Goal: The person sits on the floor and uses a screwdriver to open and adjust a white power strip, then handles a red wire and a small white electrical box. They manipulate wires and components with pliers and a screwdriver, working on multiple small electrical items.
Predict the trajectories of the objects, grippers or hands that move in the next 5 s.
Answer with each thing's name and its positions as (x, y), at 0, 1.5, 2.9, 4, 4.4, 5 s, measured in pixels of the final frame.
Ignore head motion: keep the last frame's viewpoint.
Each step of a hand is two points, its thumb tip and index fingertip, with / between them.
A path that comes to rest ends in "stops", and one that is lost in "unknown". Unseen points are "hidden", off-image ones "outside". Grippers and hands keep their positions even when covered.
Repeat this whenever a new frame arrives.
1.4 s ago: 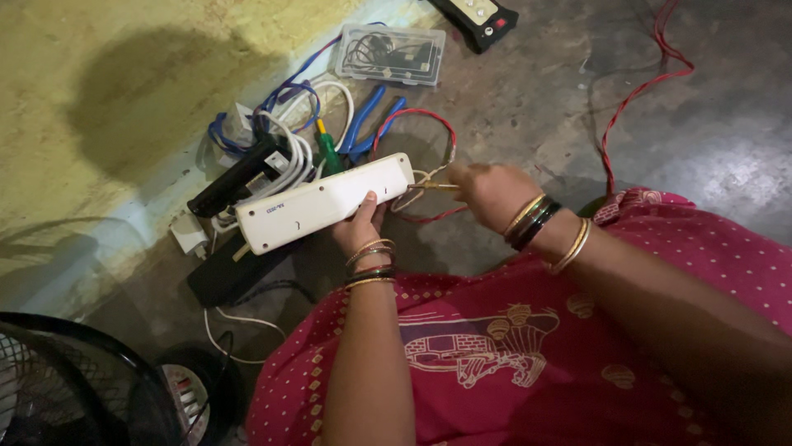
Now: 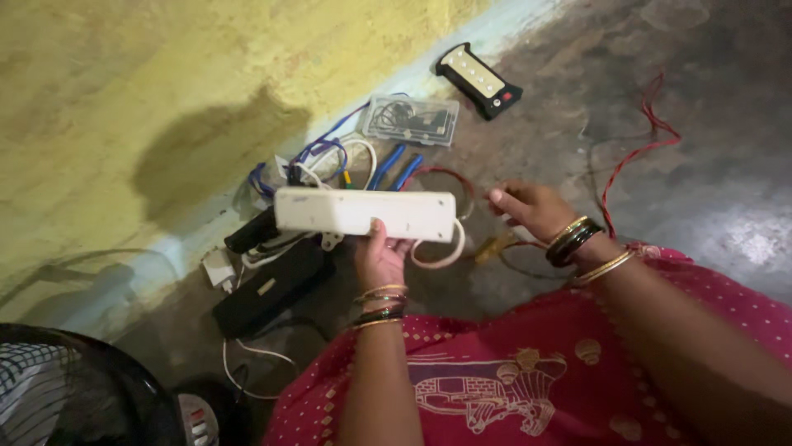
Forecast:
white power strip: (366, 213) (546, 153) (326, 192) (294, 228) (320, 244) (379, 251)
red twisted wire: (544, 275) (448, 260) (448, 254) (448, 254) (568, 164) (560, 209)
yellow-handled screwdriver: (493, 248) (487, 256) (487, 256) (476, 255) (467, 290) (467, 290)
left hand: (376, 225)/(375, 208) (409, 227)/(413, 223) (343, 215)/(318, 201) (317, 236)/(306, 230) (327, 247)/(322, 243) (387, 253)/(395, 266)
right hand: (494, 191)/(489, 204) (529, 196)/(560, 148) (501, 225)/(482, 207) (482, 271)/(460, 249) (533, 222)/(536, 194) (608, 158)/(622, 147)

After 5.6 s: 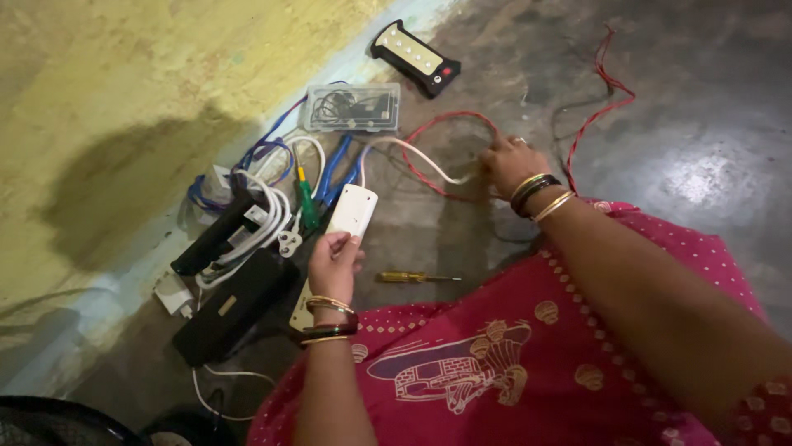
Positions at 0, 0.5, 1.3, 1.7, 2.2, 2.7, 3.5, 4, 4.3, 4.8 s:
white power strip: (334, 258) (329, 256) (329, 256) (329, 256) (329, 256) (329, 256) (339, 253) (346, 208) (348, 163) (409, 224)
red twisted wire: (476, 186) (451, 220) (498, 228) (435, 168) (452, 167) (382, 166) (356, 213) (446, 232) (486, 258) (521, 320)
left hand: (358, 236)/(350, 231) (386, 239)/(385, 230) (355, 217)/(323, 204) (441, 212)/(446, 196) (425, 254)/(424, 242) (294, 231)/(305, 226) (301, 228)/(325, 243) (359, 237)/(367, 252) (383, 247)/(321, 202) (386, 244)/(345, 190)
right hand: (481, 179)/(483, 166) (460, 159)/(450, 146) (524, 99)/(518, 90) (490, 136)/(496, 119) unknown

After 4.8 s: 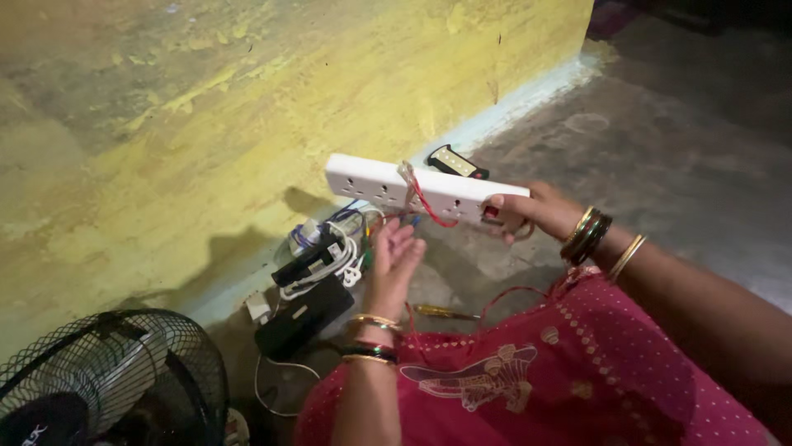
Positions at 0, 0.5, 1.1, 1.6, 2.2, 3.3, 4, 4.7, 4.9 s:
white power strip: (427, 193) (436, 243) (534, 100) (488, 199) (466, 242) (462, 266) (478, 220) (463, 227) (467, 204)
red twisted wire: (493, 301) (491, 319) (444, 255) (404, 277) (414, 231) (433, 240) (465, 285) (473, 302) (452, 281)
left hand: (417, 241)/(398, 221) (438, 257)/(438, 225) (437, 267)/(446, 278) (445, 300)/(443, 288) (396, 233)/(393, 230) (404, 240)/(401, 234) (441, 254)/(436, 245) (446, 268)/(440, 256) (456, 284)/(449, 267)
right hand: (491, 201)/(482, 202) (494, 227)/(486, 189) (495, 197)/(514, 158) (509, 229)/(518, 194) (495, 257)/(486, 220) (488, 264)/(475, 234) (505, 230)/(494, 207) (489, 255)/(481, 220) (492, 244)/(496, 207)

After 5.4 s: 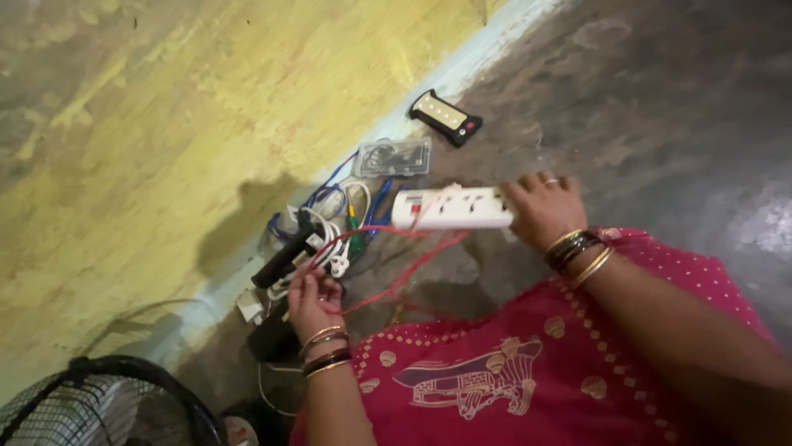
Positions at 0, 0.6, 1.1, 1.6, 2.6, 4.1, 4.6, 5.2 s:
white power strip: (464, 208) (534, 169) (509, 193) (497, 192) stops
red twisted wire: (384, 279) (419, 249) (431, 253) (416, 224) (442, 214) (424, 251) (475, 234) (453, 234)
left hand: (309, 277)/(306, 265) (392, 299)/(371, 283) (403, 301)/(390, 294) (395, 256)/(392, 253) (385, 272)/(348, 254) (456, 270)/(452, 265) (455, 280)/(456, 272) (450, 266)/(447, 252)
right hand: (512, 221)/(502, 187) (542, 209)/(572, 184) (513, 219)/(519, 182) (433, 286)/(429, 273) (502, 174)/(486, 188) (461, 205)/(459, 212) (488, 179)/(469, 176) (460, 206)/(438, 215)

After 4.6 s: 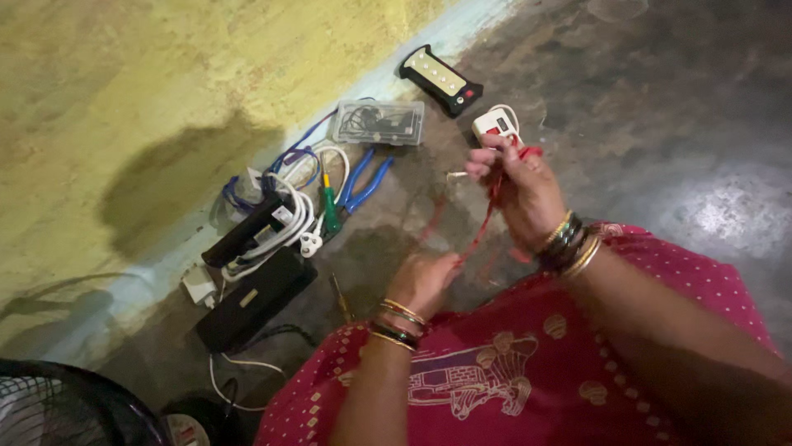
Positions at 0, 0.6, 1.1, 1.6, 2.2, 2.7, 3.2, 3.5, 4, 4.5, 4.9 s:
red twisted wire: (486, 217) (458, 215) (436, 225) (448, 230) (442, 245) (386, 227) (381, 237) (397, 243) (403, 247) (413, 230) (406, 238)
left hand: (459, 267)/(459, 257) (449, 248)/(445, 233) (446, 253)/(453, 226) (436, 245)/(433, 234) (432, 245)/(433, 237) (373, 234)/(372, 233) (366, 245)/(358, 240) (382, 251)/(378, 242) (392, 247)/(383, 240) (391, 228)/(393, 229) (385, 231)/(386, 234)
right hand: (510, 156)/(486, 151) (474, 186)/(447, 194) (443, 216)/(435, 241) (444, 214)/(440, 220) (453, 227)/(451, 210) (438, 247)/(427, 214) (448, 223)/(443, 231) (437, 238)/(429, 222) (421, 264)/(413, 238) (439, 237)/(430, 220) (452, 221)/(450, 223)

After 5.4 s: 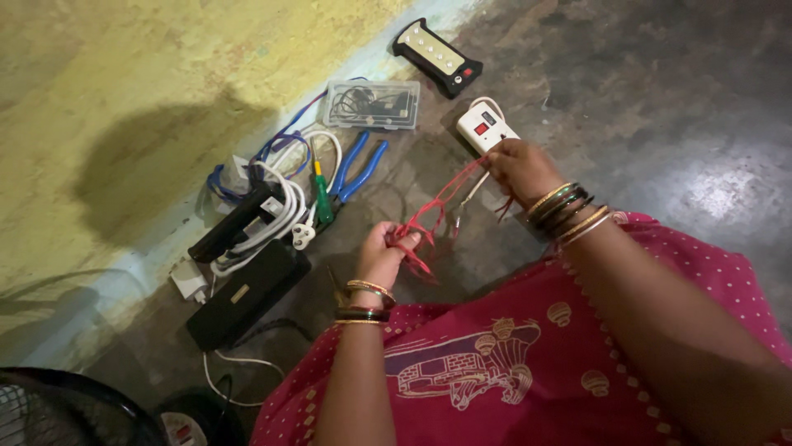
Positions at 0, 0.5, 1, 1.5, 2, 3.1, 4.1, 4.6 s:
red twisted wire: (421, 229) (411, 233) (429, 244) (382, 232) (370, 227) (425, 219) (408, 215) (415, 216)
left hand: (412, 234)/(407, 229) (398, 238)/(395, 232) (406, 225)/(414, 231) (354, 225)/(363, 228) (344, 224)/(352, 223) (402, 223)/(408, 229) (393, 220)/(396, 218) (403, 219)/(405, 214)
right hand: (485, 155)/(480, 164) (421, 261)/(415, 193) (435, 222)/(426, 210) (439, 223)/(440, 218) (435, 234)/(444, 226) (439, 226)/(434, 227) (430, 222)/(425, 204) (430, 228)/(428, 215)

